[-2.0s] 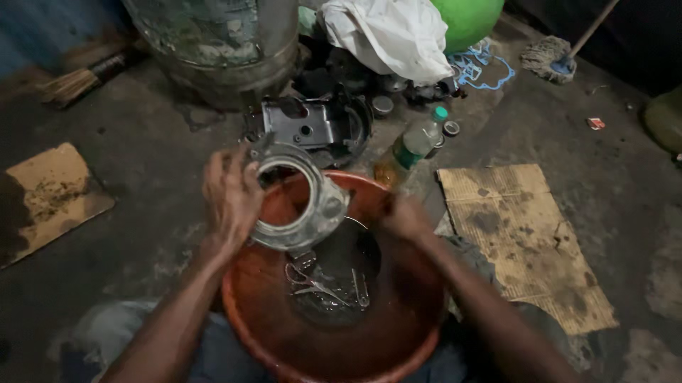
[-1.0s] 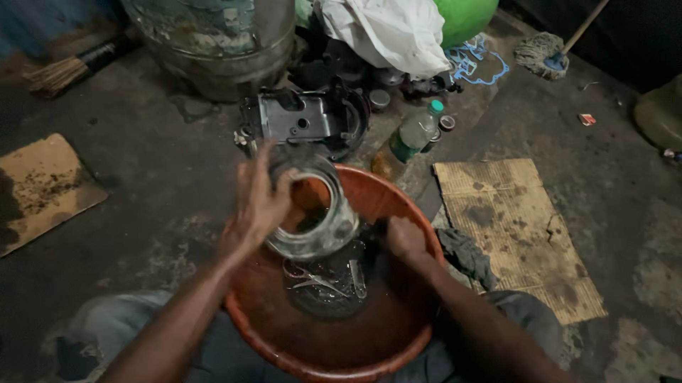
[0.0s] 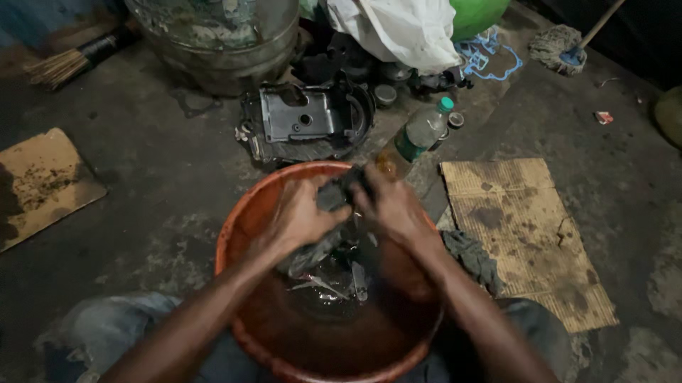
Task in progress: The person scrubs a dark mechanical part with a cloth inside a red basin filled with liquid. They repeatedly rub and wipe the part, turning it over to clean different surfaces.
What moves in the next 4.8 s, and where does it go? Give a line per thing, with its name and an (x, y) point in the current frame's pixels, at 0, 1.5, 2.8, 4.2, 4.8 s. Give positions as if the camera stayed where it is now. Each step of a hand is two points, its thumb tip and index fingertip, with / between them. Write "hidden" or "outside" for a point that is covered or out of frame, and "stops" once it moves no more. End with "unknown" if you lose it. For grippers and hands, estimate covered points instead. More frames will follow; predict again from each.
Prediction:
ring-shaped metal housing: (320, 221) (325, 216) (317, 223) (320, 230) (334, 236)
small dark scrubbing cloth: (358, 183) (366, 179) (365, 188) (375, 193) (348, 192)
left hand: (340, 212)/(329, 185) (352, 215)/(341, 175) (346, 226)/(345, 190) (320, 164)/(342, 192) (339, 180)/(362, 188)
right hand: (354, 189)/(360, 179) (364, 184)/(370, 174) (364, 182)/(373, 176) (367, 195)/(367, 182) (349, 202)/(345, 185)

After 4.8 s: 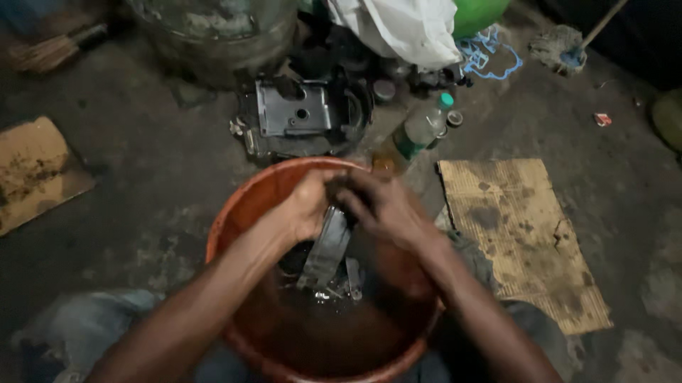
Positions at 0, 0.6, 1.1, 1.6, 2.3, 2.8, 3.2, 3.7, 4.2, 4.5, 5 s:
ring-shaped metal housing: (328, 234) (326, 232) (331, 232) (336, 237) (336, 234) (321, 227) (324, 231) (324, 229) (317, 228) (316, 228) (311, 221)
small dark scrubbing cloth: (343, 189) (347, 197) (348, 188) (351, 203) (354, 189) (361, 207) (360, 189) (360, 176) (368, 175) (368, 177) (360, 238)
left hand: (334, 176)/(358, 186) (332, 169)/(352, 177) (340, 166)/(359, 179) (345, 171)/(364, 184) (346, 161)/(366, 173) (329, 162)/(348, 177) (328, 168)/(348, 182) (332, 166)/(349, 191) (329, 168)/(342, 199) (324, 163)/(340, 200) (309, 165)/(338, 176)
right hand: (343, 199)/(340, 182) (341, 216)/(340, 198) (342, 197)/(335, 184) (339, 220)/(334, 209) (345, 202)/(348, 189) (349, 214)/(354, 199) (344, 193)/(346, 179) (350, 181)/(362, 175) (359, 177)/(368, 182) (359, 177)/(368, 181) (364, 242)/(372, 238)

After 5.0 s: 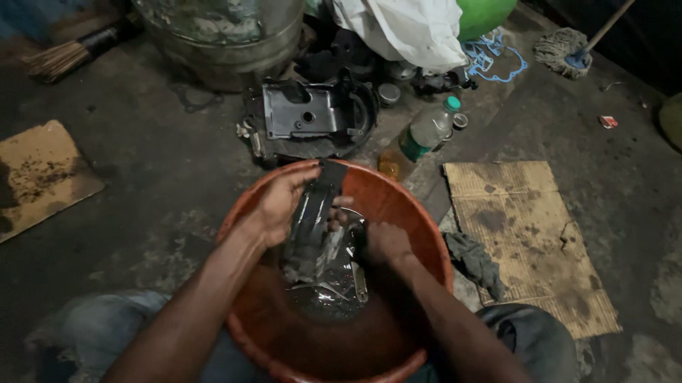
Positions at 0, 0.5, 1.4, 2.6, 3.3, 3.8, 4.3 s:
ring-shaped metal housing: (313, 223) (319, 228) (327, 236) (326, 234) (323, 234) (326, 235) (326, 230)
small dark scrubbing cloth: (361, 240) (370, 201) (338, 194) (360, 191) (339, 204) (340, 207) (348, 211)
left hand: (312, 167)/(341, 178) (312, 168)/(335, 188) (331, 173)/(345, 181) (331, 169)/(348, 179) (325, 175)/(341, 188) (340, 169)/(354, 179) (329, 171)/(345, 186)
right hand: (365, 245)/(374, 240) (364, 210)/(369, 198) (335, 209)/(334, 195) (348, 199)/(343, 175) (341, 218)/(344, 207) (335, 218)/(330, 202) (359, 222)/(346, 208)

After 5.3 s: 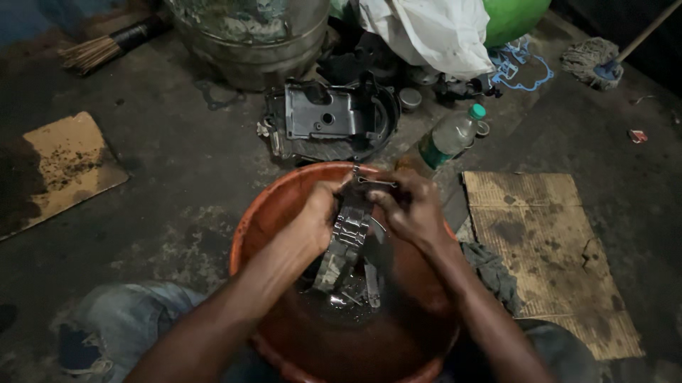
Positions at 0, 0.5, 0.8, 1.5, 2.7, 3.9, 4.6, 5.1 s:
ring-shaped metal housing: (346, 234) (342, 233) (330, 225) (333, 242) (342, 238) (334, 233) (326, 241) (324, 242)
small dark scrubbing cloth: (378, 188) (371, 201) (396, 192) (378, 217) (353, 202) (349, 224) stops
left hand: (347, 175)/(363, 188) (346, 174)/(364, 187) (327, 162)/(349, 181) (322, 170)/(353, 186) (340, 166)/(350, 190) (315, 168)/(336, 184) (310, 171)/(330, 190) (306, 173)/(329, 192)
right hand: (371, 197)/(372, 182) (360, 201)/(360, 189) (391, 197)/(395, 182) (389, 229)/(382, 201) (352, 211)/(351, 193) (344, 232)/(348, 221) (335, 218)/(340, 210) (335, 219)/(339, 210)

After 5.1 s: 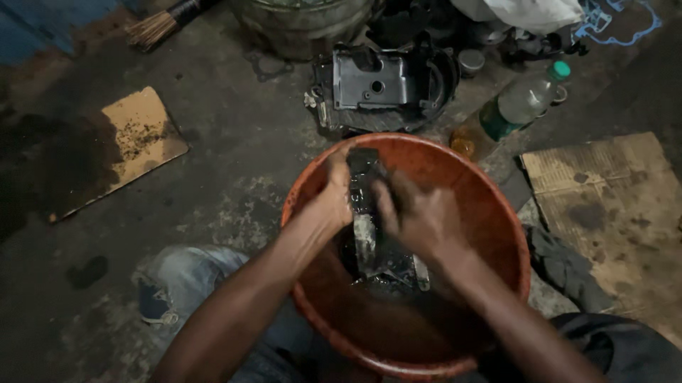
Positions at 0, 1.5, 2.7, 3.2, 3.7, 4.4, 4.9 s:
ring-shaped metal housing: (365, 213) (367, 217) (366, 229) (365, 238) (363, 235) (376, 227) (378, 237)
small dark scrubbing cloth: (388, 194) (409, 184) (401, 183) (393, 189) (409, 181) (420, 211) (394, 195)
left hand: (348, 141)/(371, 161) (346, 143)/(381, 163) (371, 155)/(400, 186) (370, 165)/(393, 189) (365, 165)/(394, 207) (363, 161)/(396, 196) (372, 161)/(401, 179)
right hand: (377, 190)/(381, 181) (410, 183)/(411, 172) (400, 185)/(389, 176) (403, 186)/(392, 179) (404, 177)/(401, 171) (426, 213)/(433, 212) (393, 198)/(399, 175)

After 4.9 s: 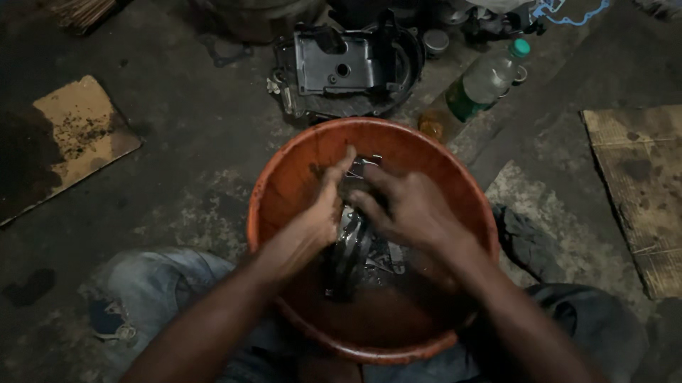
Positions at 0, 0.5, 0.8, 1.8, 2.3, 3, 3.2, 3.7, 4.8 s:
ring-shaped metal housing: (350, 229) (349, 227) (348, 223) (350, 221) (346, 222) (357, 230) (364, 230) (350, 212) (350, 211)
small dark scrubbing cloth: (362, 186) (359, 186) (360, 188) (363, 180) (361, 173) (367, 180) (365, 159) (398, 193) (368, 155)
left hand: (340, 153)/(370, 170) (343, 146)/(364, 167) (343, 144)/(364, 166) (341, 144)/(370, 162) (348, 147)/(365, 170) (356, 170)/(376, 182) (348, 163)/(370, 172) (334, 136)/(380, 173) (345, 151)/(376, 165)
right hand: (361, 189)/(366, 166) (349, 200)/(353, 186) (350, 200)/(354, 188) (355, 188)/(365, 178) (355, 187)/(357, 170) (368, 190)/(371, 175) (364, 174)/(381, 166) (402, 193)/(406, 191) (364, 170)/(367, 154)

